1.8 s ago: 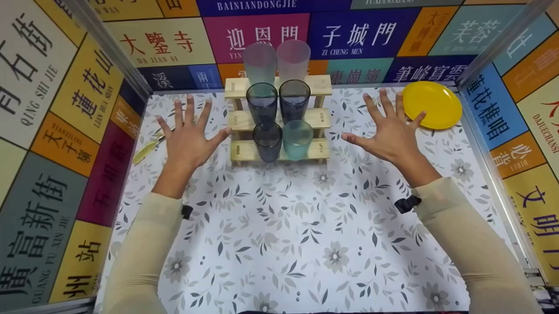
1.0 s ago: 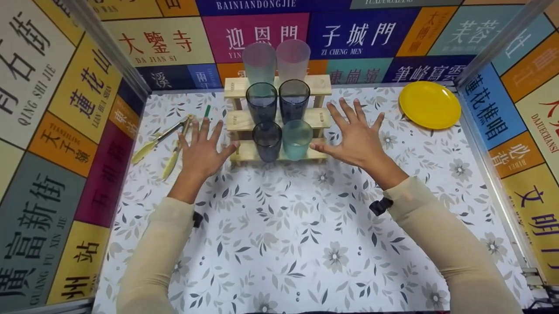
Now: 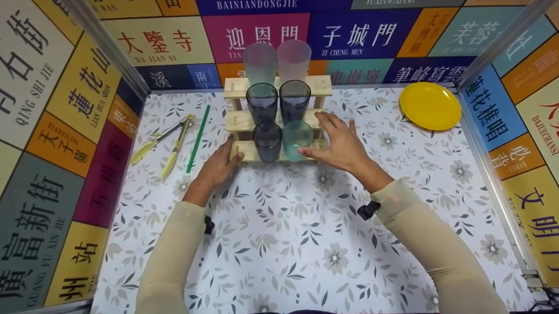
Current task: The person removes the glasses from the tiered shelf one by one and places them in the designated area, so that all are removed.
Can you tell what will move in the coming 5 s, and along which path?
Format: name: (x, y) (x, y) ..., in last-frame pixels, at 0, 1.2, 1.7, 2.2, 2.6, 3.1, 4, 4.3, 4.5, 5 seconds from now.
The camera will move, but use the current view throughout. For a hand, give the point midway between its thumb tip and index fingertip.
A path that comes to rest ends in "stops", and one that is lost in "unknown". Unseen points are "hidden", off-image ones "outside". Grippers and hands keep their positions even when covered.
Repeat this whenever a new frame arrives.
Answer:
frosted teal glass: (298, 140) (297, 140) (298, 140) (304, 141) (312, 140) (332, 136) (356, 131) stops
right hand: (313, 128) (299, 132) (299, 132) (303, 133) (313, 132) (333, 128) (359, 122) stops

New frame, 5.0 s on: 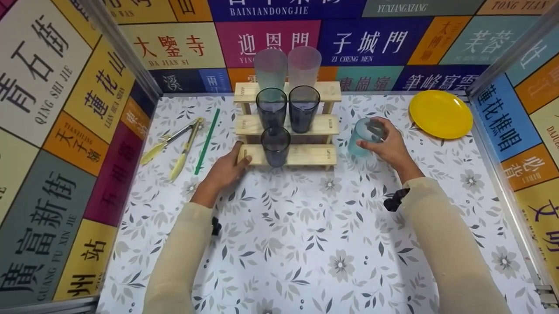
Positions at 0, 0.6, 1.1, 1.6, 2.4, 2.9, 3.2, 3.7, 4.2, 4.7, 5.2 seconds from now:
right hand: (369, 126) (373, 124) (369, 116) (353, 123) (326, 134) (305, 143) (296, 145) (286, 141) (281, 138) (278, 137) (276, 137)

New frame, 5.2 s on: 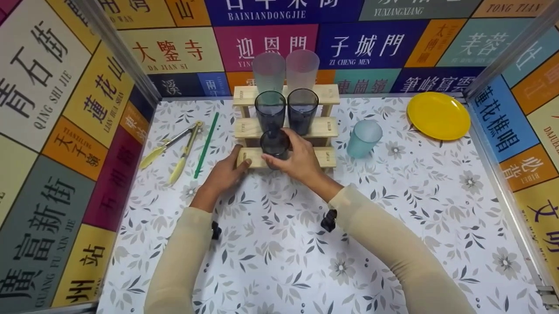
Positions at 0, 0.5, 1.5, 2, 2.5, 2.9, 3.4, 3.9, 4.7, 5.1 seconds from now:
dark blue-gray glass: (275, 147) (278, 148) (296, 148) (313, 145) (330, 144) (342, 144) (358, 146) (373, 149) (386, 147) (393, 146)
right hand: (275, 140) (279, 140) (297, 141) (314, 138) (331, 135) (343, 136) (359, 139) (375, 141) (390, 139) (396, 138)

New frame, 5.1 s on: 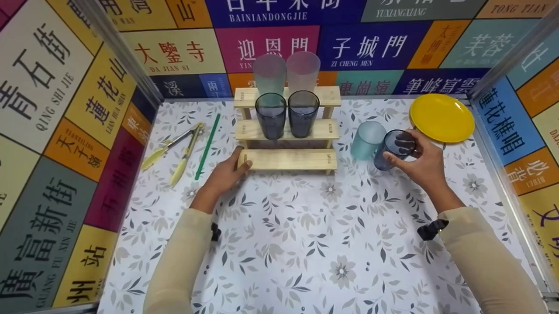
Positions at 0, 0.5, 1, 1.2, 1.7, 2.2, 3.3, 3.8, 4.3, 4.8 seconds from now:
dark blue-gray glass: (395, 149) (403, 143) (398, 139) (396, 139) (394, 139) (393, 140) (387, 140) stops
right hand: (398, 140) (410, 132) (404, 128) (404, 128) (402, 129) (403, 127) (365, 107) (339, 109) (321, 110) (307, 105)

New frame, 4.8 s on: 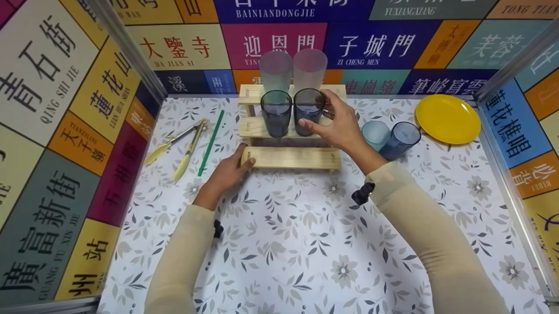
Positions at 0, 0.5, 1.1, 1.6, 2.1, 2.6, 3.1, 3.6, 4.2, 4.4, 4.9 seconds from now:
tall smoky gray glass: (308, 112) (309, 111) (308, 112) (309, 111) (312, 111) (325, 110) (345, 111) (362, 113) (386, 114) (394, 115) (412, 116)
right hand: (313, 103) (310, 101) (309, 97) (308, 98) (312, 99) (325, 97) (346, 99) (365, 101) (389, 102) (397, 101) (416, 102)

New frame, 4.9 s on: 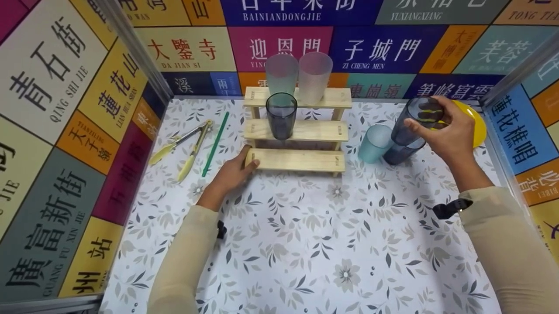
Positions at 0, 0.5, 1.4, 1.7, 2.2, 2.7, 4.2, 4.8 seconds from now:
tall smoky gray glass: (417, 120) (442, 118) (451, 131) (444, 136) (439, 140) (436, 143) (431, 148) (431, 148)
right hand: (422, 106) (449, 104) (454, 118) (447, 124) (441, 129) (436, 132) (443, 119) (414, 104)

